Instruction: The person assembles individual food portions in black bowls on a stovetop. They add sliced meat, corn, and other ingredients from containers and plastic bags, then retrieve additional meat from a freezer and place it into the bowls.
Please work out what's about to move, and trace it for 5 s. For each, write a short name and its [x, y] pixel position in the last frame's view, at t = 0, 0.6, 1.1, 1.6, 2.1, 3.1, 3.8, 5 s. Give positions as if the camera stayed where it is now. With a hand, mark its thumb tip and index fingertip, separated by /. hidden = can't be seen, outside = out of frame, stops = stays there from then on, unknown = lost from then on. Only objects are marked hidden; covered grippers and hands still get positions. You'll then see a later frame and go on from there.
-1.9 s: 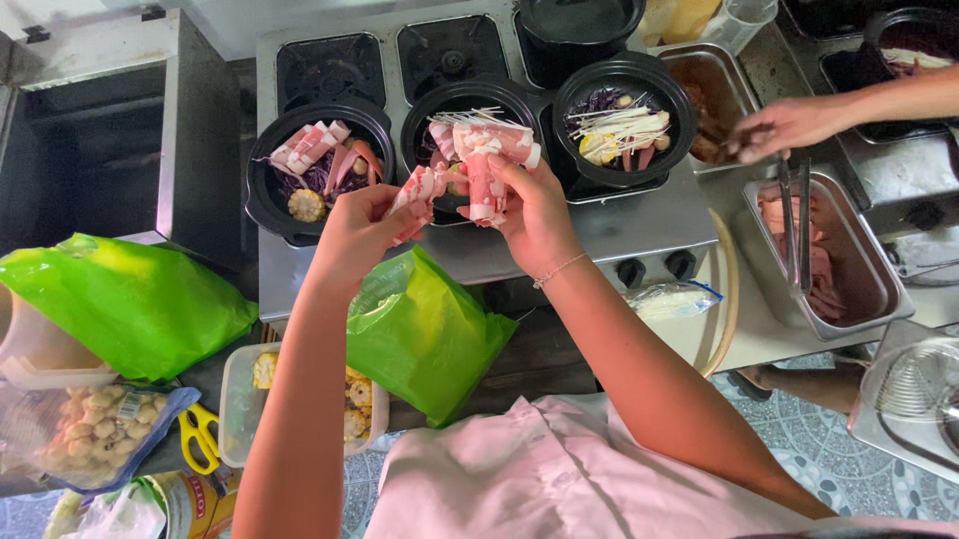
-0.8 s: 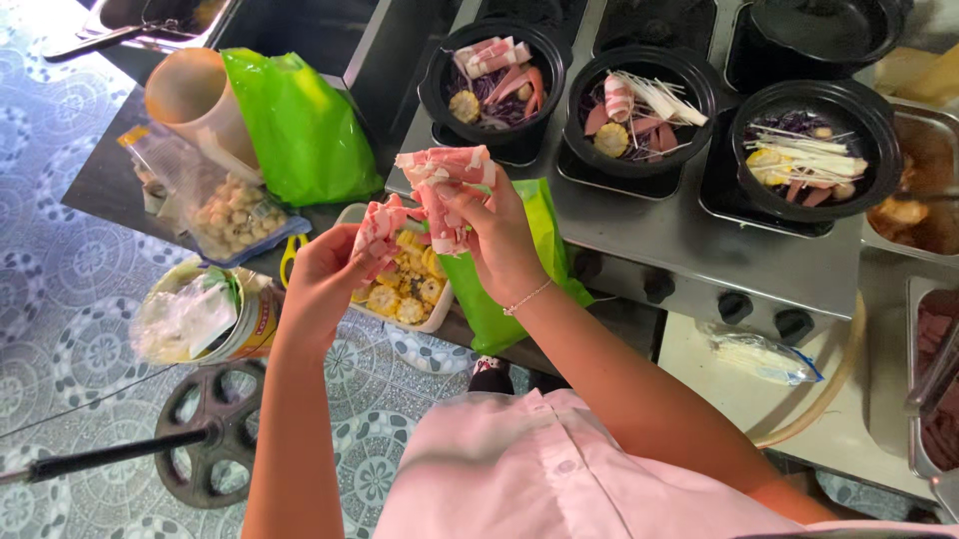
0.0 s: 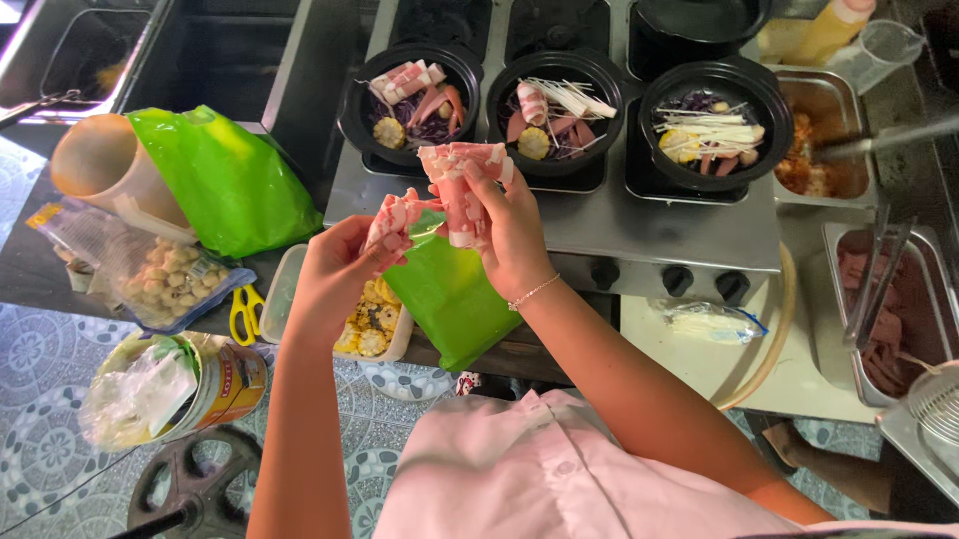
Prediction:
large bunch of sliced meat: [463, 180] [500, 159] [617, 118] [554, 124] [550, 99] [550, 99] [534, 106] hidden
small bunch of sliced meat: [394, 222] [437, 217] [541, 159] [512, 137] [500, 153] hidden hidden hidden
small green plastic bag: [453, 296] [453, 296] [453, 296] [453, 296] [453, 296] [475, 315] [471, 299] [468, 321]
left hand: [395, 239]/[398, 230] [444, 238]/[441, 234] [544, 177]/[541, 173] [515, 159]/[514, 158] [515, 165]/[508, 157] [456, 326]/[450, 316] [461, 296]/[454, 287] [455, 345]/[443, 341]
right hand: [470, 167]/[458, 154] [511, 144]/[505, 141] [640, 105]/[618, 106] [567, 107]/[556, 114] [544, 142]/[532, 141] [464, 301]/[452, 289] [522, 138]/[533, 118] [449, 305]/[448, 293]

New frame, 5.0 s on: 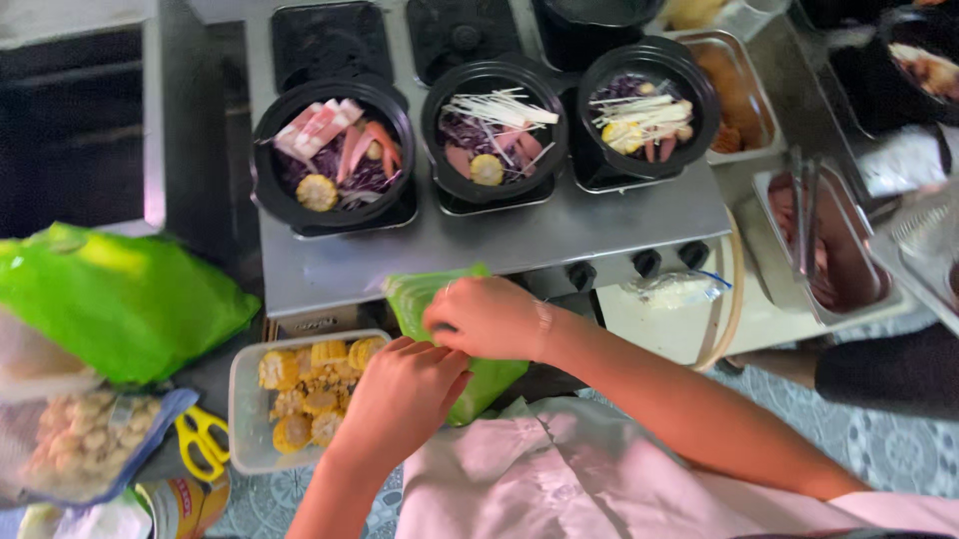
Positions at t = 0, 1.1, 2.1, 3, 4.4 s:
steel pan of sliced sausage: [823, 240] [785, 258] [764, 279] [809, 299] outside
metal tongs: [805, 217] [805, 217] [805, 217] [741, 271] [955, 266]
left hand: [466, 378]/[452, 377] [795, 301]/[800, 274] [776, 309]/[775, 295] [720, 328]/[686, 298] outside
right hand: [443, 338]/[436, 324] [770, 336]/[826, 329] [779, 302]/[784, 274] [720, 202]/[720, 212] outside

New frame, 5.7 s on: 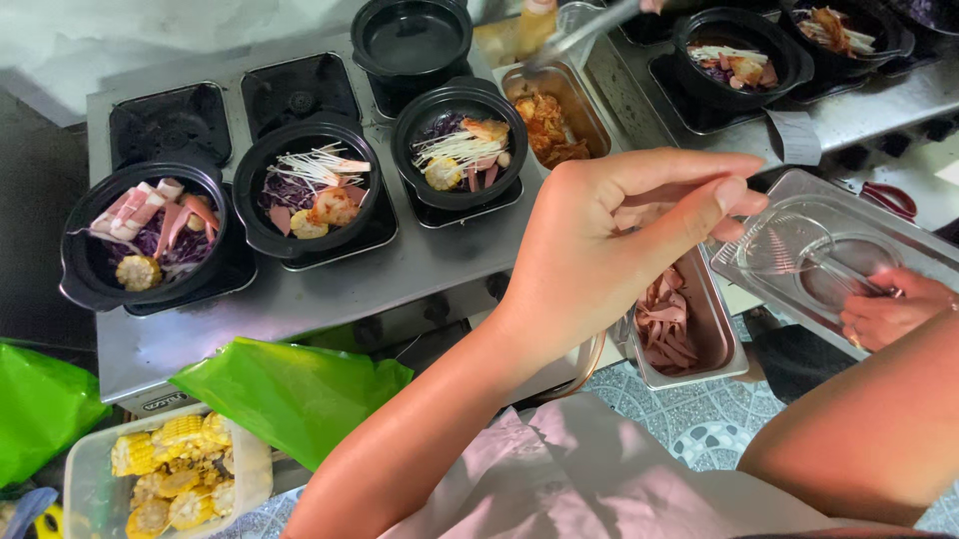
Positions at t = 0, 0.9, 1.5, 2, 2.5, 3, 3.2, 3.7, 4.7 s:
white paper order slip: hidden [730, 30] [712, 46] [711, 50] [677, 40] [614, 145] [530, 299] [439, 337] [445, 359]
left hand: [715, 191]/[742, 171] [626, 170]/[647, 143] [633, 167]/[649, 140] [633, 169]/[651, 144] [703, 204]/[724, 115] [589, 243]/[587, 196] [504, 321]/[497, 296] [308, 394]/[299, 374] [143, 415]/[124, 393]
right hand: [857, 269]/[855, 291] outside/[734, 31] [735, 4]/[720, 36] [729, 9]/[719, 45] [705, 20]/[705, 43] [629, 124]/[620, 53] [528, 292]/[514, 265] [454, 338]/[435, 328] [173, 191]/[137, 178]

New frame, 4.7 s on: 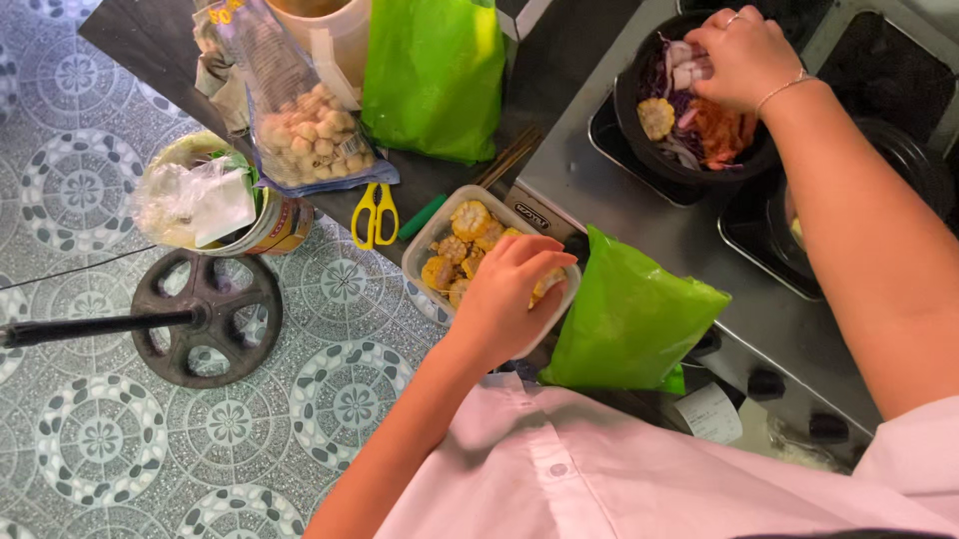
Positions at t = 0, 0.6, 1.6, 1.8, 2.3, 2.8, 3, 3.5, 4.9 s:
row of rolled meat slices: [686, 64] [814, 36] hidden hidden hidden hidden hidden hidden hidden
small green plastic bag: [629, 317] [639, 335] [605, 354] [606, 365] [613, 368] [616, 397] [600, 398] [636, 360] hidden
left hand: [560, 290]/[570, 262] [622, 306]/[646, 276] [664, 217]/[676, 214] [698, 122]/[692, 102] [707, 130]/[708, 89] [640, 335]/[646, 319] [616, 361]/[624, 354] [606, 344]/[605, 337] outside
right hand: [687, 78]/[681, 37] [787, 58]/[808, 56] [621, 358]/[630, 352] [605, 378]/[621, 373] [598, 380]/[616, 378] [633, 405]/[637, 396] [646, 407]/[642, 396] [644, 332]/[652, 303] outside

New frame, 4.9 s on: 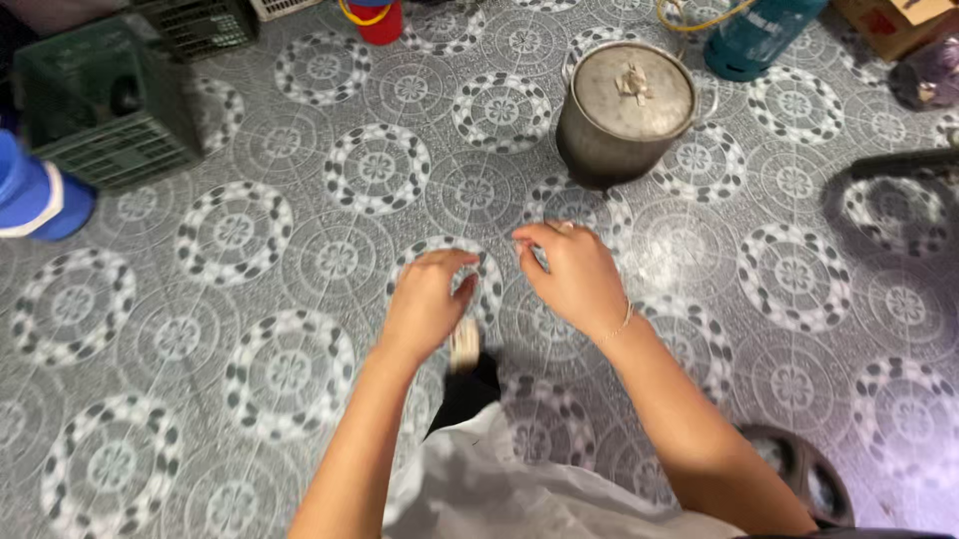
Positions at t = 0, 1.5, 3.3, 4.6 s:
left hand: [472, 278]/[475, 259] outside unknown
right hand: [523, 246]/[519, 234] outside outside outside

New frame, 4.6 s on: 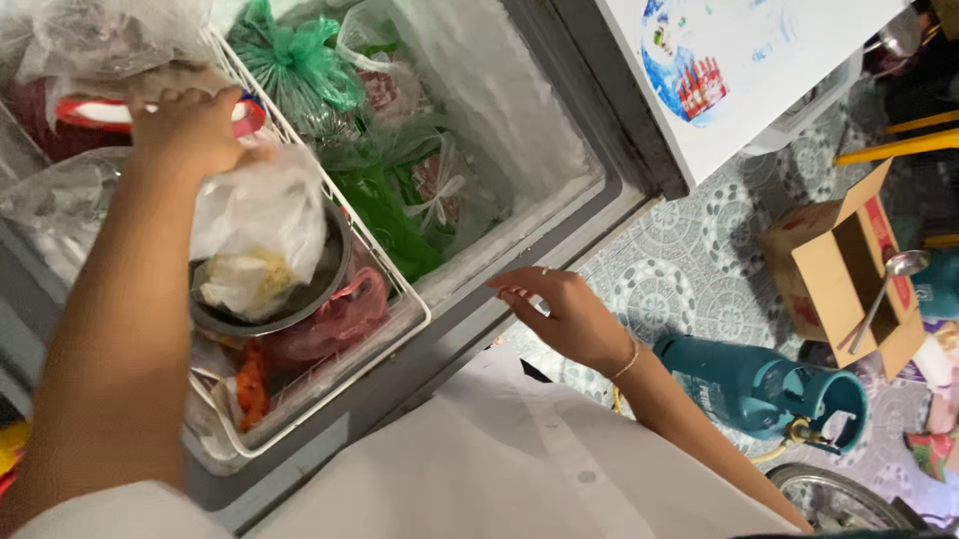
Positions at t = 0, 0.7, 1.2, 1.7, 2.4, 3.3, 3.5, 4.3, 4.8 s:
clear plastic bag: [232, 217] [228, 275] stops
pink plastic bag of food: [330, 322] [330, 322] [325, 329] [255, 273] [320, 321] [329, 314] stops
wrapped piece of frozen meat: hidden hidden hidden [329, 337] hidden hidden hidden outside [403, 405]
left hand: [275, 143]/[241, 75] [340, 303]/[343, 290] [263, 284]/[261, 278] [140, 161]/[128, 163] [267, 332]/[270, 325] [273, 358]/[291, 338] [274, 343]/[291, 322] [255, 496]/[138, 394] unknown
right hand: [503, 300]/[491, 285] [506, 303]/[491, 289] [535, 309]/[515, 296] [542, 313]/[522, 302] [465, 310]/[442, 302] [484, 338]/[464, 331] [485, 349]/[466, 339] [441, 383]/[410, 370] [398, 335]/[324, 235]

